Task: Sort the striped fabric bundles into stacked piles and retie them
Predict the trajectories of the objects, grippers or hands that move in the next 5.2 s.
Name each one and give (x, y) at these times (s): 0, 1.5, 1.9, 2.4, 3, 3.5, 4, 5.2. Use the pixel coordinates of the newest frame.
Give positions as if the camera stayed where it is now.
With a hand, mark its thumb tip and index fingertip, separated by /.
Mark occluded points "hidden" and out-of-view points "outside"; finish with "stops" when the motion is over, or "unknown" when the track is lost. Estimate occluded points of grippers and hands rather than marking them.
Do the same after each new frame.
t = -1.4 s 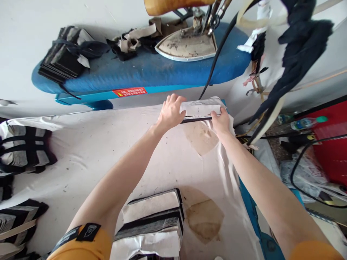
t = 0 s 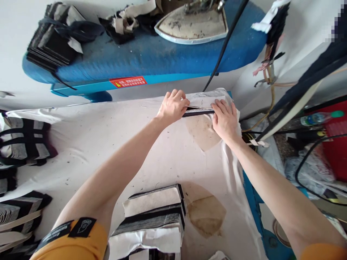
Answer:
short beige-topped fabric strip stack: (152, 199) (152, 199) (152, 199) (156, 199) (162, 176) (156, 176) (144, 117) (150, 111)
left hand: (185, 105)/(188, 106) (182, 108)/(181, 94) (154, 197)/(158, 182) (152, 207)/(154, 196) (157, 180)/(159, 167) (148, 180)/(148, 171) (125, 117)/(128, 119) (194, 109)/(191, 104)
right hand: (215, 114)/(209, 104) (227, 107)/(231, 97) (181, 183)/(177, 181) (165, 201)/(165, 190) (173, 176)/(167, 164) (173, 171)/(171, 168) (152, 111)/(161, 108) (206, 103)/(207, 101)

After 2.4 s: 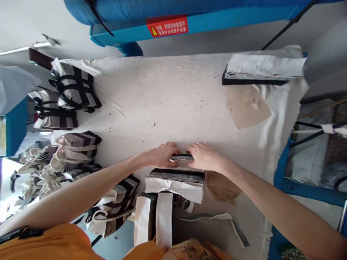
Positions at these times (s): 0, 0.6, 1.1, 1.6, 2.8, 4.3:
long white, grey and black fabric strip stack: (262, 69) (262, 69) (262, 69) (262, 69) (256, 71) (224, 118)
short beige-topped fabric strip stack: (182, 160) (188, 143) (183, 141) (181, 76) (186, 73) (186, 73)
left hand: (177, 165)/(178, 158) (182, 146)/(186, 134) (174, 144)/(175, 136) (163, 72)/(163, 77) (244, 75)/(238, 69) (203, 102)/(204, 100)
right hand: (188, 164)/(188, 156) (198, 146)/(194, 134) (201, 141)/(197, 138) (191, 70)/(201, 69) (262, 69)/(263, 66) (261, 120)/(261, 110)

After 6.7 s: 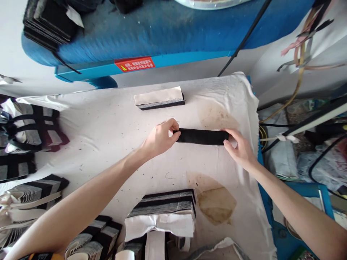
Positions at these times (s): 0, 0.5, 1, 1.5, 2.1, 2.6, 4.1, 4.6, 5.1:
left hand: (176, 132)/(176, 132) (177, 131)/(182, 130) (179, 135)/(184, 127) (171, 145)/(181, 133) (176, 131)/(179, 129) (176, 130)/(178, 130) (184, 142)/(197, 133) (188, 140)/(195, 132) (190, 140)/(196, 128)
right hand: (225, 140)/(221, 131) (226, 139)/(222, 128) (214, 150)/(205, 136) (219, 152)/(215, 139) (219, 153)/(215, 139) (219, 152)/(216, 139) (214, 150)/(210, 136) (212, 146)/(208, 131) (212, 141)/(206, 126)

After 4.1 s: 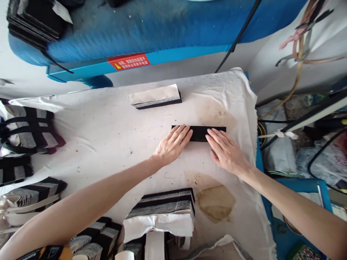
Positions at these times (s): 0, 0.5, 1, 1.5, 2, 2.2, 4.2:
long white, grey and black fabric strip stack: (199, 134) (199, 133) (199, 131) (200, 129) (199, 128) (200, 126) (211, 90)
left hand: (182, 141)/(194, 131) (185, 139)/(193, 130) (187, 138)/(193, 126) (184, 132)/(195, 121) (190, 136)/(196, 117) (184, 131)/(194, 116) (200, 89)/(189, 88)
right hand: (212, 148)/(207, 134) (210, 144)/(205, 129) (210, 139)/(203, 124) (205, 138)/(203, 119) (207, 133)/(203, 118) (210, 131)/(206, 118) unknown

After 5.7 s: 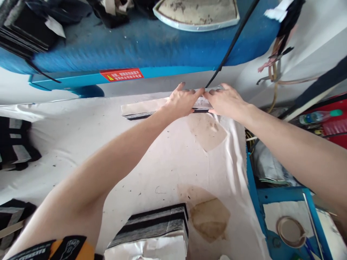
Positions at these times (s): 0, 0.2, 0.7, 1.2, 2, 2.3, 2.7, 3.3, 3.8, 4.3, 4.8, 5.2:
long white, grey and black fabric strip stack: (147, 242) (147, 242) (147, 242) (147, 242) (147, 242) (149, 255) (150, 238) (152, 237) (153, 238) (152, 242) (152, 248) (155, 252)
left hand: (192, 110)/(204, 91) (193, 110)/(205, 92) (196, 111)/(205, 92) (192, 108)/(194, 98) (153, 244)/(161, 221) (170, 249)/(172, 224) (174, 244)/(175, 217) (171, 243)/(176, 224) (170, 242)/(177, 219) (166, 245)/(178, 227) (165, 246)/(181, 225) (165, 248)/(184, 225)
right hand: (205, 108)/(202, 94) (204, 108)/(202, 97) (205, 108)/(205, 97) (206, 108)/(206, 99) (195, 235)/(191, 201) (179, 252)/(184, 213) (180, 243)/(187, 211) (180, 246)/(188, 211) (182, 247)/(188, 211) (183, 251)/(188, 212) (182, 251)/(183, 226) (177, 256)/(180, 220)

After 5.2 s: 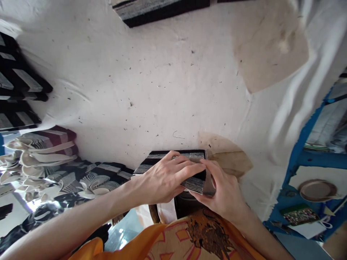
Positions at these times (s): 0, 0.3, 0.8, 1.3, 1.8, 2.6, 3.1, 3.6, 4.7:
long white, grey and black fabric strip stack: (173, 180) (174, 181) (175, 190) (183, 176) (279, 17) (277, 2) outside outside outside
short beige-topped fabric strip stack: (177, 155) (177, 155) (177, 155) (177, 155) (177, 155) (177, 155) (177, 155) (177, 155) (176, 162)
left hand: (183, 179)/(204, 168) (187, 183)/(206, 170) (159, 190)/(173, 173) (151, 180)/(159, 157) (221, 18)/(202, 12) outside/(213, 4) outside outside (167, 165)/(167, 154)
right hand: (193, 186)/(199, 162) (194, 185)/(197, 170) (189, 200)/(195, 182) (214, 182)/(220, 165) outside/(340, 16) outside outside outside (189, 164)/(191, 156)

